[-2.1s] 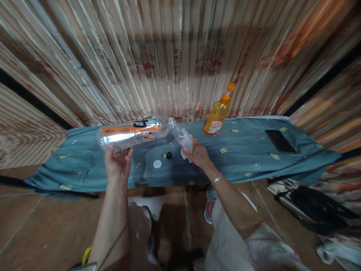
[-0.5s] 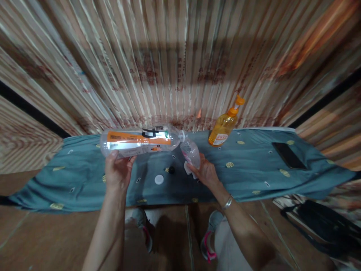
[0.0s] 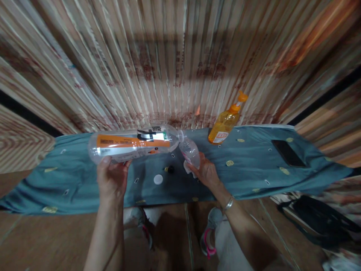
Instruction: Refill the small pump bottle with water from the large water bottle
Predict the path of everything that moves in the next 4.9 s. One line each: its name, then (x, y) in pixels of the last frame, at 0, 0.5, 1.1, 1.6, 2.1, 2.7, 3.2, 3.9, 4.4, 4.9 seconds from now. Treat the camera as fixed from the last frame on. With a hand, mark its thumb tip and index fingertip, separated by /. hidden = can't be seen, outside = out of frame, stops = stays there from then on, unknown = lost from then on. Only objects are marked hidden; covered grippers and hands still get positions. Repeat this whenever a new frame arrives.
left hand: (111, 154)/(110, 145) (113, 153)/(110, 142) (112, 155)/(104, 138) (112, 156)/(108, 141) (110, 157)/(103, 140) (111, 157)/(103, 138) (110, 157)/(105, 141) (110, 157)/(107, 142) (111, 157)/(110, 145) (110, 157)/(109, 143)

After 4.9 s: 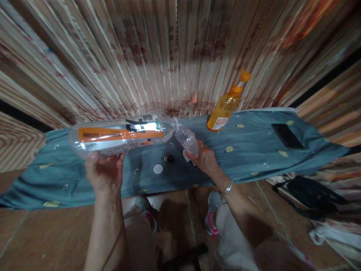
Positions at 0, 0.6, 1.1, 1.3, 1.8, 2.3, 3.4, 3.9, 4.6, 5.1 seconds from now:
left hand: (101, 148)/(99, 134) (101, 148)/(98, 133) (101, 149)/(104, 142) (102, 149)/(103, 142) (100, 149)/(94, 132) (102, 149)/(95, 132) (102, 148)/(97, 133) (102, 149)/(99, 135) (101, 149)/(100, 137) (101, 150)/(104, 141)

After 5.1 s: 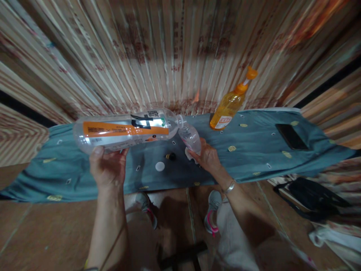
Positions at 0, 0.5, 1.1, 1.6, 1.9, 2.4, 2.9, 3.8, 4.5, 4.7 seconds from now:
left hand: (105, 145)/(107, 136) (105, 145)/(99, 128) (105, 144)/(99, 128) (105, 144)/(99, 128) (106, 144)/(99, 127) (106, 144)/(100, 127) (106, 144)/(100, 128) (106, 145)/(98, 128) (104, 145)/(97, 127) (105, 145)/(96, 126)

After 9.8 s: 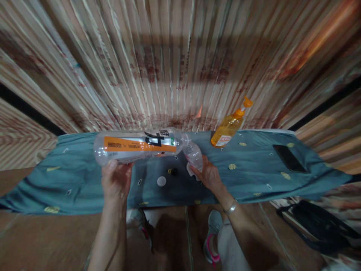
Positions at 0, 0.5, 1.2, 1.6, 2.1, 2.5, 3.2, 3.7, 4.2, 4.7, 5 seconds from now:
left hand: (118, 158)/(116, 151) (117, 156)/(114, 148) (119, 154)/(113, 144) (118, 154)/(113, 144) (119, 153)/(113, 145) (118, 153)/(116, 149) (117, 154)/(115, 152) stops

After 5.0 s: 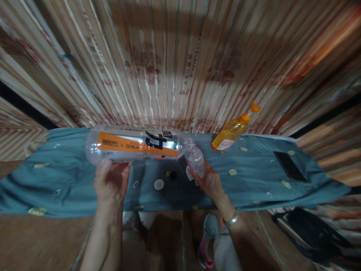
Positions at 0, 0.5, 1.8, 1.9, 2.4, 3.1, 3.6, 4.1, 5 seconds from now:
left hand: (112, 155)/(112, 155) (112, 156)/(113, 158) (110, 157)/(109, 155) (111, 157)/(110, 155) (111, 156)/(107, 148) (111, 157)/(111, 154) (112, 157)/(110, 155) (112, 157)/(105, 141) (111, 157)/(105, 143)

